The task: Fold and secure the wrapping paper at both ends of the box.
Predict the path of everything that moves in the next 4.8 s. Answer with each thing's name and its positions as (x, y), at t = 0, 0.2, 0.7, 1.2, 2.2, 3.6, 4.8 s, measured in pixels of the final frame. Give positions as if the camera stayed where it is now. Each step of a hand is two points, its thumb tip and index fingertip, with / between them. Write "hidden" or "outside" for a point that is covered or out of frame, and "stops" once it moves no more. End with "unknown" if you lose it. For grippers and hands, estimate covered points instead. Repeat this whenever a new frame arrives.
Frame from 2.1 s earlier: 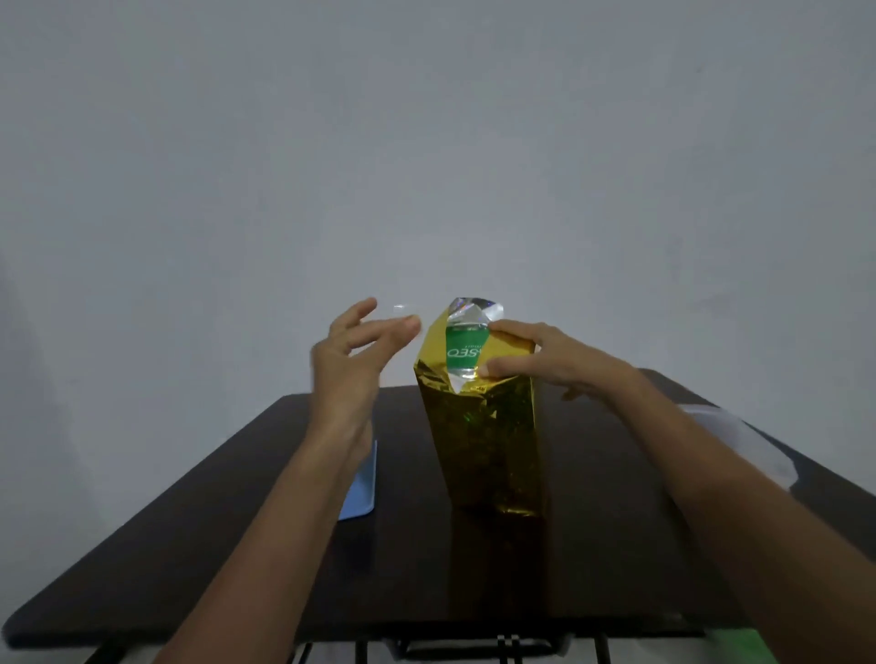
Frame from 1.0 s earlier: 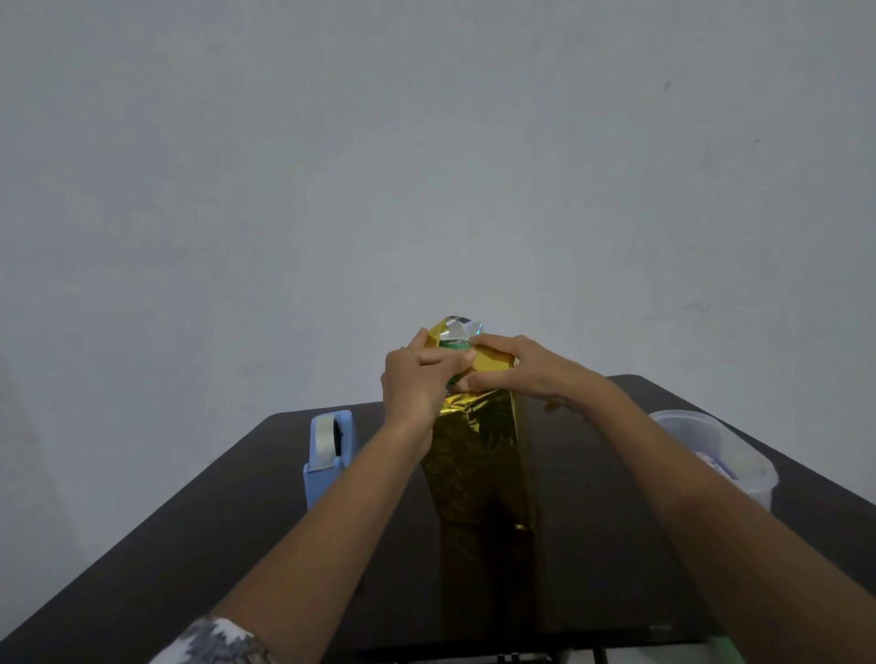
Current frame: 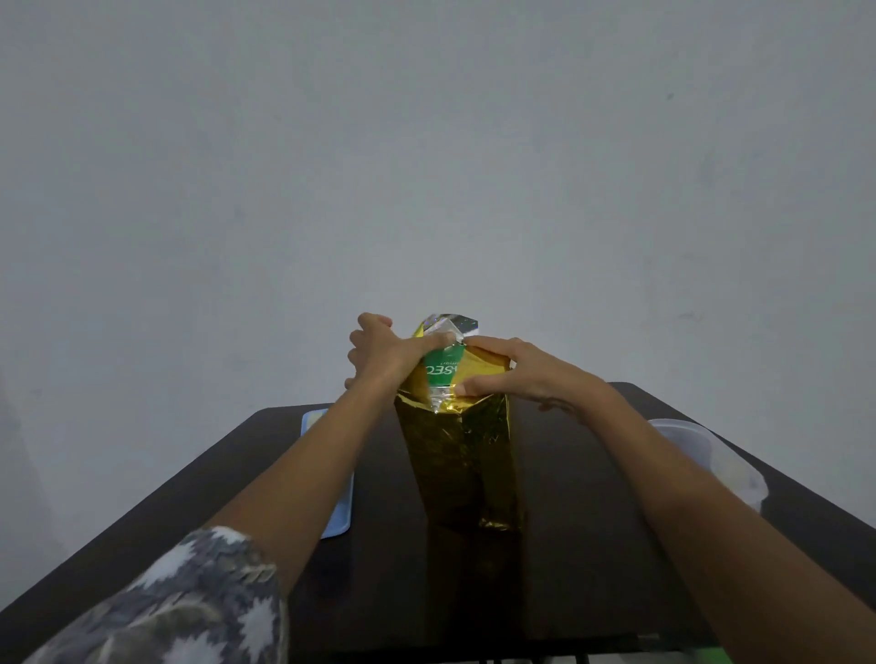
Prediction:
left hand: (458, 333)/(391, 322) (466, 338)/(392, 319) (398, 322)/(395, 305) (402, 352)/(411, 354) (449, 369)/(460, 343) (451, 386)/(447, 320) (321, 435)/(319, 444)
right hand: (455, 386)/(456, 345) (453, 382)/(455, 339) (453, 430)/(506, 338) (464, 423)/(503, 344) (462, 424)/(511, 341) (437, 363)/(428, 343) (438, 366)/(438, 346)

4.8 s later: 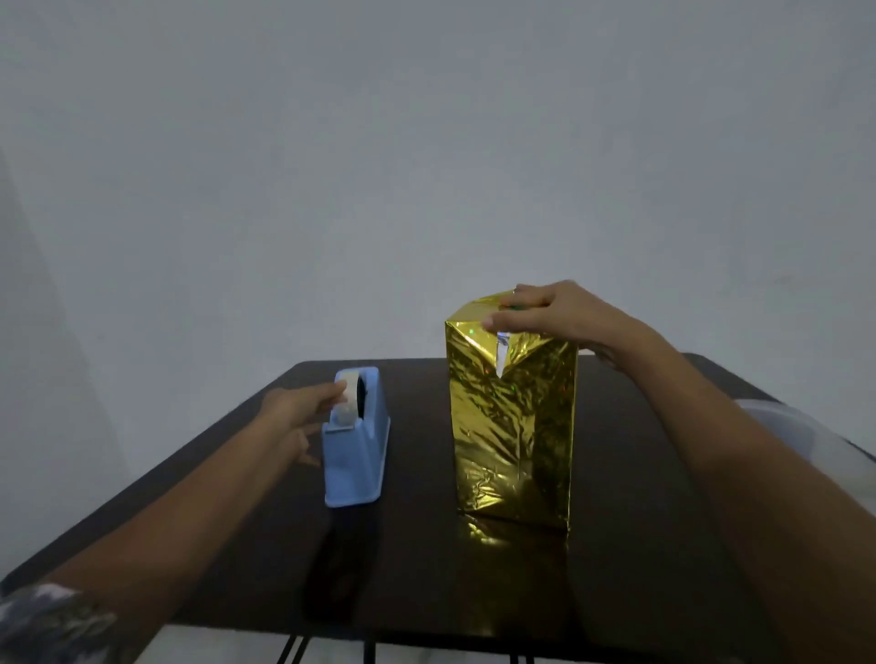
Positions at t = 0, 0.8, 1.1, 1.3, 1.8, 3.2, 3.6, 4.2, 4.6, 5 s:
left hand: (353, 393)/(351, 402) (348, 407)/(341, 413) (347, 428)/(341, 428) (346, 431)/(341, 433) (344, 443)/(343, 451) (503, 292)/(500, 304) (499, 312)/(501, 317) (507, 319)/(469, 271) (530, 286)/(500, 320) (486, 385)/(471, 286)
right hand: (484, 324)/(484, 301) (485, 315)/(490, 312) (486, 313)/(488, 304) (484, 313)/(487, 306) (486, 316)/(485, 305) (475, 342)/(478, 294) (476, 341)/(471, 294) (469, 343)/(503, 237) (469, 340)/(509, 229) (536, 396)/(583, 298)

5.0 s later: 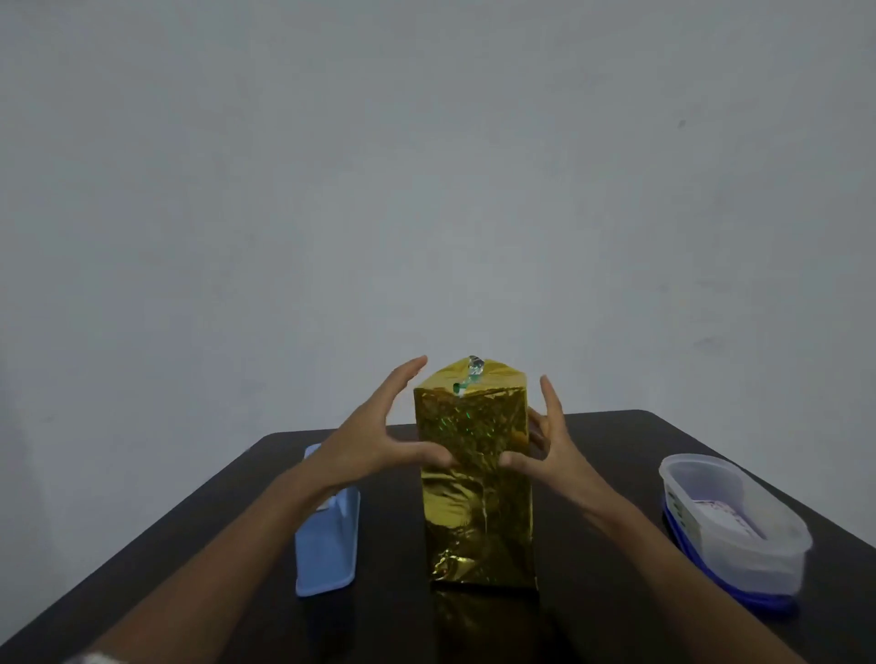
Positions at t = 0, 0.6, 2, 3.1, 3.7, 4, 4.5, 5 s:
left hand: (455, 455)/(438, 364) (416, 392)/(422, 377) (458, 369)/(457, 364) (451, 370)/(444, 361) (444, 364)/(436, 373) (443, 365)/(440, 378) (450, 376)/(440, 374) (451, 390)/(436, 389)
right hand: (498, 463)/(535, 371) (499, 474)/(502, 403) (482, 466)/(501, 399) (488, 381)/(524, 352) (479, 363)/(478, 377) (488, 358)/(486, 388) (493, 373)/(549, 333) (469, 382)/(487, 386)

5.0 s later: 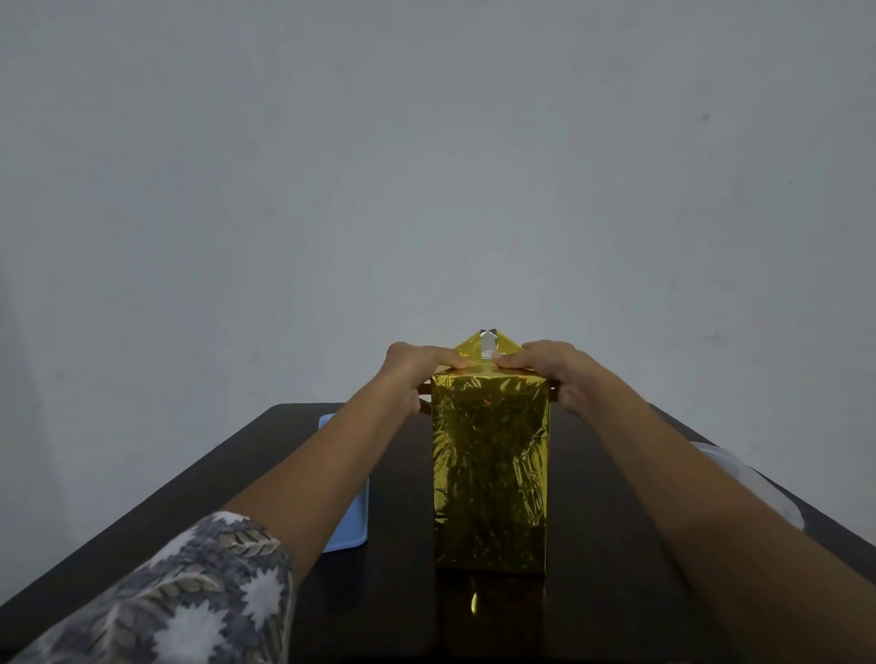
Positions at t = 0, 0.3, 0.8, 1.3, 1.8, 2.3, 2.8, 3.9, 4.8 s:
blue tape dispenser: (349, 500) (349, 500) (349, 500) (349, 500) (349, 500) (384, 486) (390, 480) stops
left hand: (469, 366)/(453, 365) (473, 364)/(444, 352) (340, 460)/(311, 485) (341, 461)/(333, 466) (340, 438)/(331, 448) (331, 465)/(328, 468) (326, 475)/(328, 475) (464, 332)/(458, 341) (474, 361)/(470, 360)
right hand: (486, 360)/(502, 365) (464, 360)/(488, 365) (468, 360)/(503, 346) (476, 365)/(487, 366) (471, 360)/(488, 365) (469, 358)/(489, 363) (471, 359)/(489, 365) (472, 362)/(503, 344) (472, 362)/(512, 340)

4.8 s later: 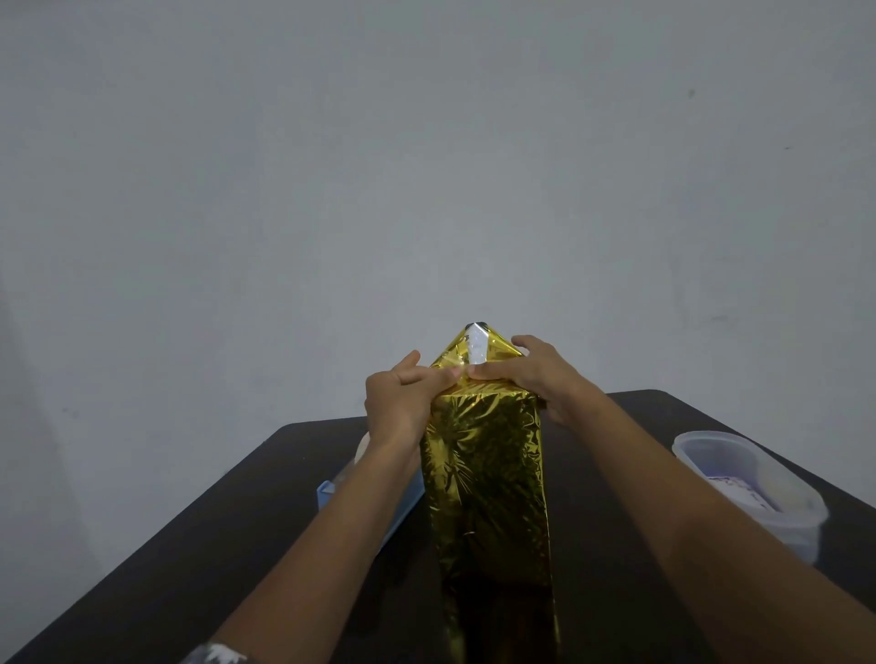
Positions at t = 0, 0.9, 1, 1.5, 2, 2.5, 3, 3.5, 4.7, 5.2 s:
left hand: (463, 369)/(457, 369) (460, 369)/(443, 379) (454, 354)/(440, 377) (352, 471)/(341, 492) (338, 467)/(339, 471) (335, 496)/(332, 506) (318, 509)/(321, 514) (495, 351)/(495, 351) (504, 357)/(502, 360) (523, 356)/(449, 342)
right hand: (463, 370)/(506, 342) (464, 365)/(506, 331) (463, 357)/(493, 346) (342, 491)/(357, 466) (338, 506)/(356, 485) (342, 505)/(357, 481) (447, 387)/(460, 339) (475, 410)/(548, 331) stops

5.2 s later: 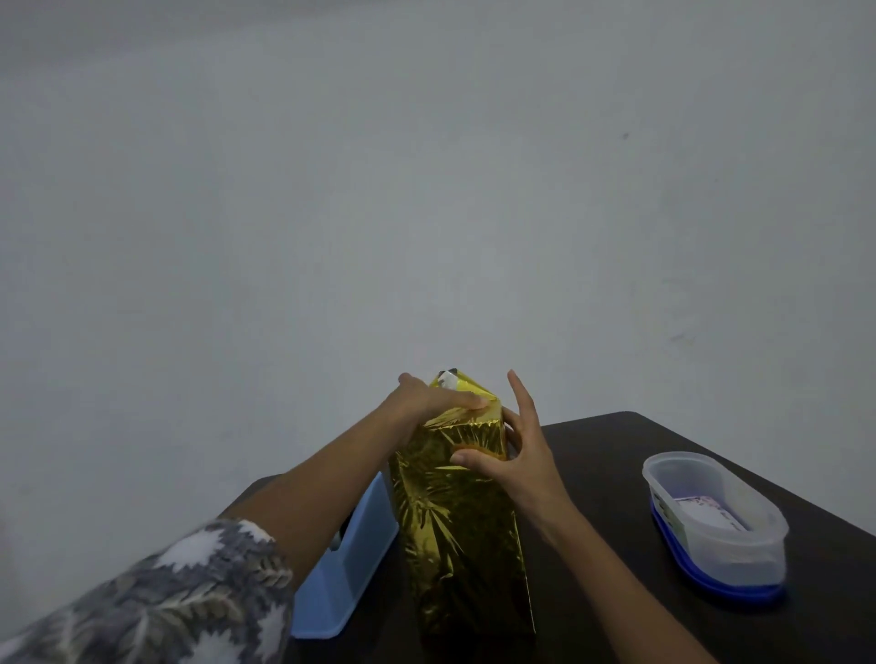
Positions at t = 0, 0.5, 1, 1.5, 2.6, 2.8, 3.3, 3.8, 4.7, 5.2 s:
box wrapped in gold foil paper: (460, 518) (462, 520) (445, 520) (440, 525) (447, 526) (448, 525) (447, 522) (446, 521) (447, 509) (445, 508)
left hand: (486, 395)/(416, 385) (407, 378)/(414, 424) (430, 469)/(411, 450) (435, 411)/(431, 415) (441, 413)/(422, 441) (443, 413)/(425, 448) (357, 396)/(366, 426) (323, 537)/(305, 547) (315, 517)/(314, 528) (291, 535)/(285, 542)
right hand: (440, 456)/(506, 365) (459, 454)/(499, 369) (493, 400)/(472, 419) (443, 498)/(466, 414) (420, 416)/(447, 426) (414, 413)/(456, 420) (421, 417)/(450, 416) (425, 415)/(453, 414) (423, 416)/(453, 407) (426, 414)/(453, 403)

